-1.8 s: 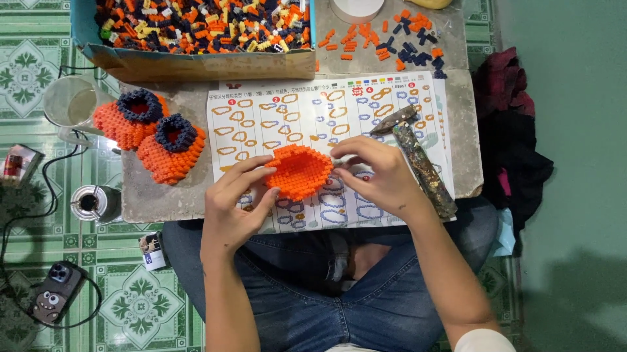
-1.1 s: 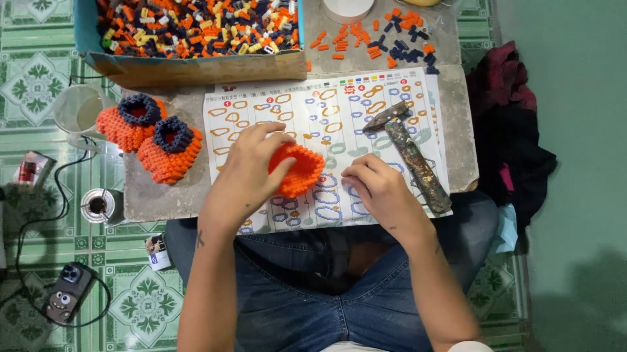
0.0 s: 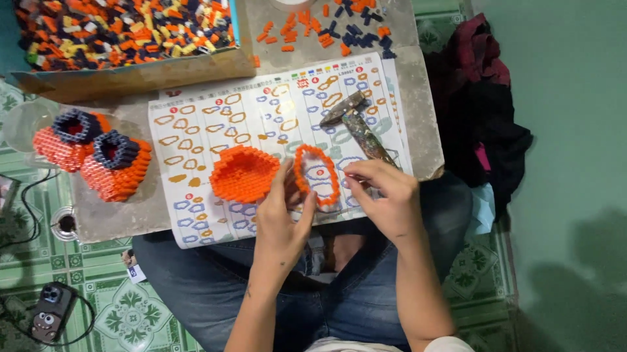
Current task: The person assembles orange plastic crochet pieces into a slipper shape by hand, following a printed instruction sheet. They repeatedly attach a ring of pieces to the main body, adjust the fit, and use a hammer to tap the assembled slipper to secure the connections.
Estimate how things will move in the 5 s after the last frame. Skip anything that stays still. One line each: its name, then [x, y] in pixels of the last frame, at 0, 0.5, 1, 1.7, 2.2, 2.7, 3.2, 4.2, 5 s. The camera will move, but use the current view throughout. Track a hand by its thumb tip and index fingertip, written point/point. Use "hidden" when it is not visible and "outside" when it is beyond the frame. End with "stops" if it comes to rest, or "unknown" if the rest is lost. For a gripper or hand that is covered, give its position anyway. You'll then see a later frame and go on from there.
orange brick ring: [317, 176] [312, 168] [318, 172] [301, 205] [227, 169] [230, 168] [232, 170] [279, 216] [281, 234]
left hand: [314, 194]/[292, 159] [315, 176]/[311, 144] [328, 187]/[315, 146] [287, 229]/[284, 217] [219, 197]/[204, 158] [218, 189]/[211, 166] [212, 188]/[211, 178] [291, 248]/[265, 241] [301, 251]/[294, 223]
right hand: [347, 177]/[346, 169] [346, 173]/[338, 170] [348, 173]/[342, 170] [337, 202]/[324, 187] [279, 173]/[261, 155] [270, 166]/[259, 155] [272, 167]/[259, 156] [331, 186]/[326, 171] [324, 232]/[328, 220]

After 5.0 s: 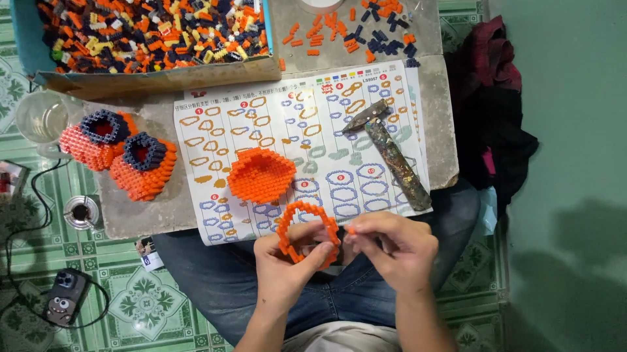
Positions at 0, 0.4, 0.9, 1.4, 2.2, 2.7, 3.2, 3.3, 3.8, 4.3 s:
orange brick ring: [309, 235] [308, 240] [311, 248] [309, 248] [314, 250] [309, 233] [290, 211] [283, 204] [266, 167] [265, 167]
left hand: [327, 251]/[321, 224] [329, 256]/[323, 231] [331, 257]/[328, 235] [331, 254]/[327, 236] [334, 253]/[330, 234] [330, 239]/[329, 226] [290, 238]/[280, 203] [278, 230]/[273, 188] [254, 185]/[243, 149] [242, 181]/[232, 159]
right hand: [352, 237]/[358, 227] [342, 245]/[345, 237] [341, 248]/[343, 237] [342, 252]/[343, 240] [345, 248]/[346, 237] [337, 237]/[334, 214] [324, 226]/[322, 187] [321, 211]/[312, 174] [310, 171]/[298, 153] [305, 167]/[294, 150]

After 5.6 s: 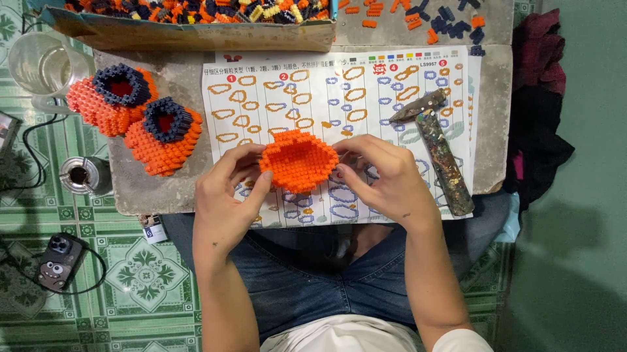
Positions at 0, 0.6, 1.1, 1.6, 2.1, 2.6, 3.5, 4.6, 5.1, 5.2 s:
orange brick slipper body: [299, 162] [297, 161] [300, 159] [329, 201] [352, 251] [379, 287] [386, 300] [359, 318] [327, 219] [328, 207]
left hand: [270, 173]/[264, 147] [267, 167]/[262, 146] [272, 173]/[264, 149] [309, 230]/[292, 213] [339, 288]/[317, 267] [366, 301]/[353, 295] [374, 316]/[373, 300] [372, 322]/[359, 298] [322, 191]/[309, 176] [321, 178]/[309, 164]
right hand: [339, 164]/[332, 149] [338, 164]/[331, 147] [341, 170]/[336, 146] [366, 205]/[371, 184] [381, 245]/[391, 226] [376, 310]/[387, 273] [378, 318]/[385, 306] [384, 319]/[376, 309] [442, 188]/[473, 159] [438, 183]/[465, 153]

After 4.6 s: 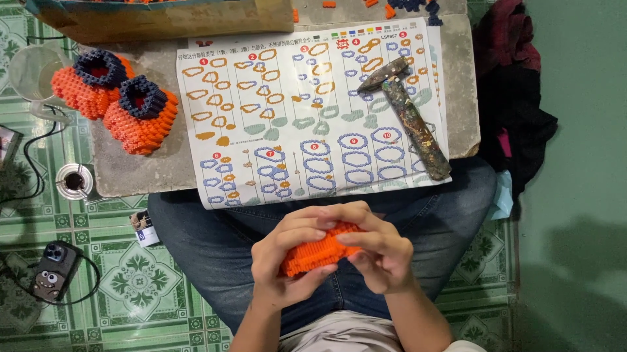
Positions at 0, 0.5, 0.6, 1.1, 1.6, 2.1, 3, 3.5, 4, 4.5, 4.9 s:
orange brick slipper body: [320, 248] [290, 168] [292, 159] [293, 150] [297, 150] [298, 151] [299, 150] [298, 150] [300, 144] stops
small worn hammer: [410, 119] [410, 119] [406, 114] [392, 120] [355, 141] [369, 140] [368, 176] [348, 186] [342, 186] [322, 186] [320, 185]
left hand: [341, 265]/[323, 236] [285, 147]/[275, 138] [283, 136]/[275, 129] [319, 171]/[278, 118] [319, 167]/[283, 118] [320, 164]/[283, 119] [320, 167]/[285, 119] [312, 180]/[285, 118] [313, 182]/[280, 120] [295, 185]/[268, 125] [294, 181]/[269, 125]
right hand: [349, 256]/[339, 244] [402, 147]/[422, 115] [399, 146]/[417, 113] [403, 163]/[398, 122] [371, 175]/[356, 145] [388, 178]/[377, 146] [393, 211]/[381, 185] [377, 217]/[359, 191] [368, 213]/[351, 190] [350, 213]/[332, 190] [349, 211]/[332, 192]

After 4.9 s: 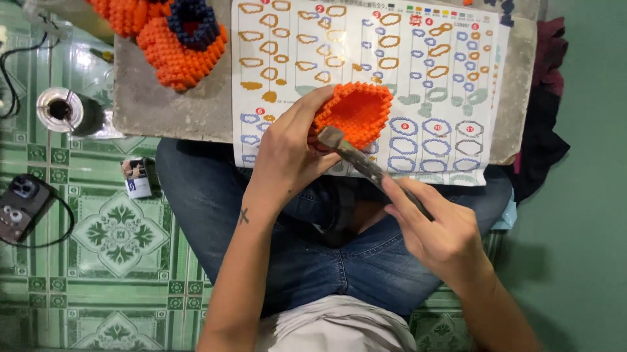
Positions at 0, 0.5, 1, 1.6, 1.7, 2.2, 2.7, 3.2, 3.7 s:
orange brick slipper body: [353, 116] [350, 117] [347, 116] [374, 200] [383, 212] [401, 235] [405, 235] [401, 243] [396, 235]
small worn hammer: [367, 168] [429, 158] [459, 99] [459, 114] stops
left hand: [332, 157]/[330, 88] [360, 159]/[330, 80] [356, 153]/[344, 81] [366, 236]/[383, 193] [368, 247]/[394, 210] [398, 268]/[396, 252] [397, 266]/[401, 259] [387, 269]/[384, 254] [389, 261]/[385, 251]
right hand: [394, 203]/[388, 178] [437, 201]/[454, 166] [460, 145]/[465, 112] [417, 207]/[419, 138] [419, 241]/[413, 170] [428, 259]/[416, 247] [407, 265]/[418, 252] [408, 272]/[420, 248] [404, 265]/[411, 258]

